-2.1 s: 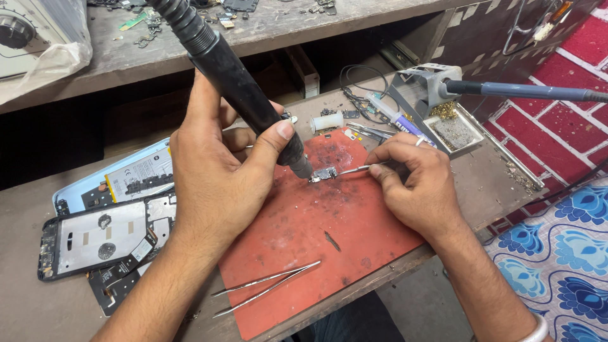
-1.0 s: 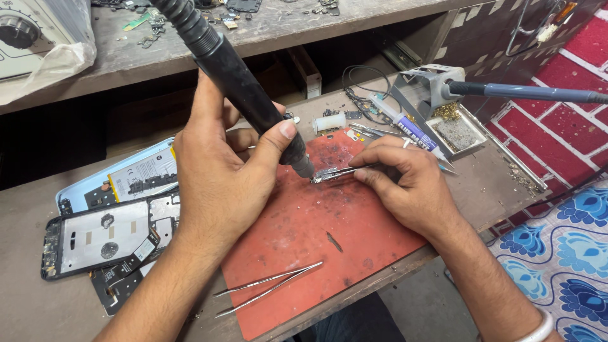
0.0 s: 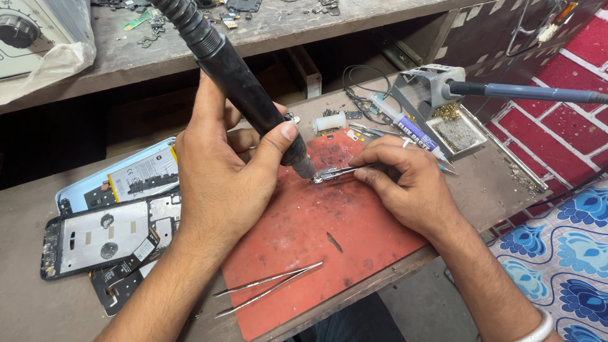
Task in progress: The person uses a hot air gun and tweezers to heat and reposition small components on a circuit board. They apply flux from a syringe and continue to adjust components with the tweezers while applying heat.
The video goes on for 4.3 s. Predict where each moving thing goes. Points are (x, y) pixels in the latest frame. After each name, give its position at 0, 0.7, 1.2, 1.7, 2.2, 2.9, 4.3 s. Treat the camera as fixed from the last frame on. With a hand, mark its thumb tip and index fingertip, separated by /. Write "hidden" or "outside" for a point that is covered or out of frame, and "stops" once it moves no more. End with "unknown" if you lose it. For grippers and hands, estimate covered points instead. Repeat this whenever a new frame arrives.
metal tweezers: (348, 170) (348, 171) (348, 169) (351, 169) (352, 170) (351, 172) (368, 151)
tiny silver component: (317, 180) (317, 180) (317, 180) (317, 180) (317, 180) (319, 181) (338, 147)
right hand: (359, 173)/(357, 164) (359, 174)/(357, 164) (360, 172)/(358, 162) (362, 173)/(360, 162) (364, 176)/(361, 165) (362, 177)/(359, 166) (377, 156)/(372, 146)

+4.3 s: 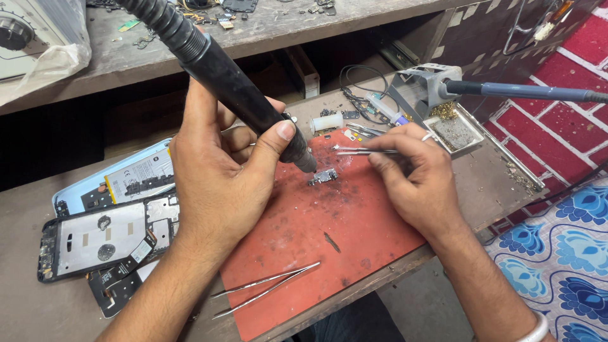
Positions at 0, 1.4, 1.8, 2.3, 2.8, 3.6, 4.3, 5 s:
metal tweezers: (366, 151) (349, 168) (349, 168) (351, 167) (366, 149) (366, 152) (368, 155) (366, 167)
left hand: (281, 125)/(225, 52) (285, 128)/(232, 52) (285, 128)/(227, 49) (285, 129)/(227, 50) (286, 129)/(224, 47) (286, 121)/(232, 51) (285, 126)/(225, 57) (286, 130)/(235, 63)
right hand: (375, 156)/(370, 146) (360, 171)/(356, 162) (360, 171)/(356, 162) (363, 170)/(358, 161) (378, 153)/(374, 142) (376, 156)/(371, 144) (378, 158)/(372, 149) (377, 166)/(372, 159)

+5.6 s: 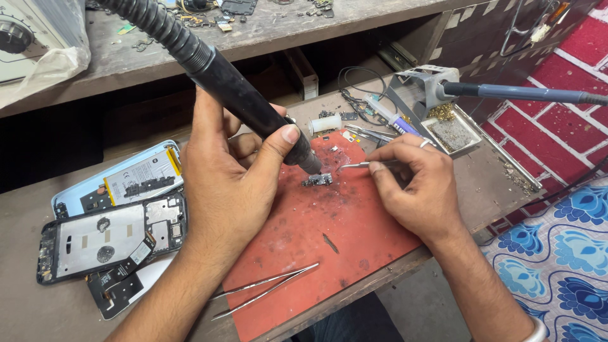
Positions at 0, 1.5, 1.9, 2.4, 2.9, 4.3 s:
left hand: (288, 131)/(239, 70) (300, 132)/(240, 59) stops

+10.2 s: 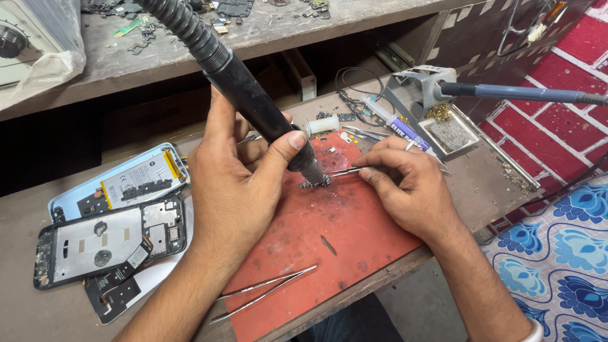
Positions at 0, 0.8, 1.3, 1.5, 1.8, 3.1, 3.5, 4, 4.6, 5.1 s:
left hand: (295, 133)/(231, 53) (292, 134)/(237, 62) (293, 134)/(240, 62) (292, 133)/(239, 63) (292, 134)/(231, 58) stops

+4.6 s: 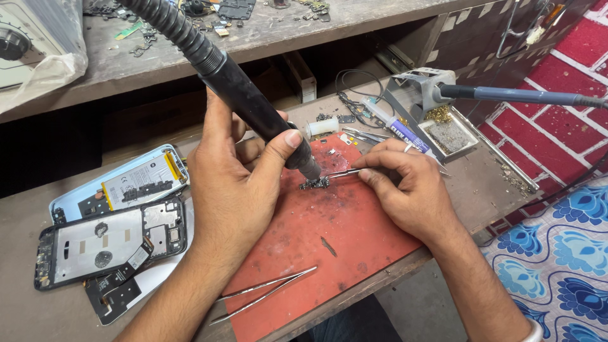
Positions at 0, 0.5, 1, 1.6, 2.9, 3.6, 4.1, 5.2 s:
left hand: (289, 136)/(230, 64) (291, 133)/(232, 60) (287, 136)/(232, 68) (282, 136)/(218, 68) stops

